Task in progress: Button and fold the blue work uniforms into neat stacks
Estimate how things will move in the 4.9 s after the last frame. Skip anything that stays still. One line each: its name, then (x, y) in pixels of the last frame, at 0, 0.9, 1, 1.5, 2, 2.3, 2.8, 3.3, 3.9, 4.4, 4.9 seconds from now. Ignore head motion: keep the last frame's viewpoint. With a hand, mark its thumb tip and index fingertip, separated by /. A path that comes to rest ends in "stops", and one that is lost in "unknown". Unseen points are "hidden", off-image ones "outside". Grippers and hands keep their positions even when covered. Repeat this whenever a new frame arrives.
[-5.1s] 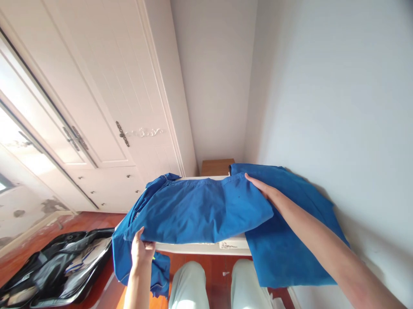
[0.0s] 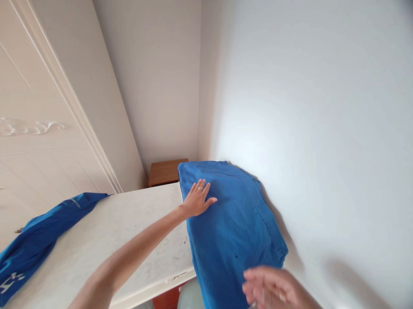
blue work trousers: (231, 227) (231, 227) (231, 227) (231, 227) (231, 227) (231, 227) (231, 227) (231, 227) (231, 227) (223, 235) (222, 233)
left hand: (215, 201)/(211, 185) (221, 217)/(215, 194) stops
right hand: (250, 282)/(242, 272) (208, 172)/(210, 166) (208, 170)/(211, 166) (190, 171)/(190, 166) (179, 174)/(182, 170) (185, 180)/(187, 173) (229, 178)/(231, 175) (228, 247)/(223, 227) (278, 262)/(282, 247) (268, 267)/(272, 266) (275, 271)/(279, 272)

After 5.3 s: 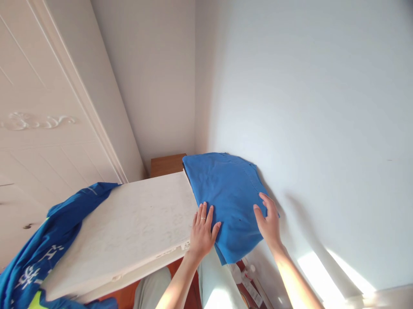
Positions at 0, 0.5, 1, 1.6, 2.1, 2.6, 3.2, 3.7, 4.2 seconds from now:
blue work jacket with printed lettering: (42, 253) (42, 253) (42, 253) (42, 253) (42, 253) (56, 306) (63, 294) (88, 307) (150, 259)
left hand: (217, 224)/(213, 207) (217, 224)/(213, 206) (217, 224)/(213, 205) (219, 226)/(214, 207) (223, 231)/(213, 208) (22, 302)/(33, 292) outside outside outside
right hand: (257, 206)/(259, 195) (224, 167)/(225, 163) (224, 168)/(226, 166) (216, 167)/(220, 167) (215, 171)/(217, 167) (206, 169)/(207, 168) (123, 234)/(122, 224) unknown

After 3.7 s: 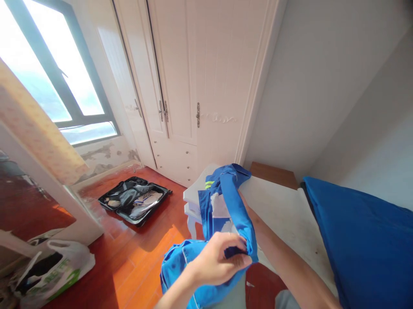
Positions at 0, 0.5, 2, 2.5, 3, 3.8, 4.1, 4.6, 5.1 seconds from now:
blue work jacket with printed lettering: (216, 227) (268, 258) hidden hidden hidden hidden hidden hidden hidden
left hand: (248, 257)/(246, 256) (219, 233)/(207, 214) (281, 306)/(293, 301) (276, 302)/(290, 282) outside outside/(284, 298) outside outside outside

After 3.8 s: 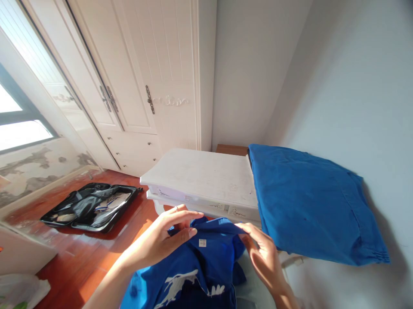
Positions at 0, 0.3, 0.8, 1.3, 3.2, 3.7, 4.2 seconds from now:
blue work jacket with printed lettering: (194, 270) (209, 286) outside outside (227, 308) (210, 282) (205, 217)
left hand: (193, 230)/(202, 218) (197, 251)/(206, 234) (193, 262)/(187, 261) (150, 218)/(142, 218) (93, 178)/(109, 176) (86, 166)/(95, 171) unknown
right hand: (242, 234)/(231, 227) (278, 230)/(264, 217) unknown

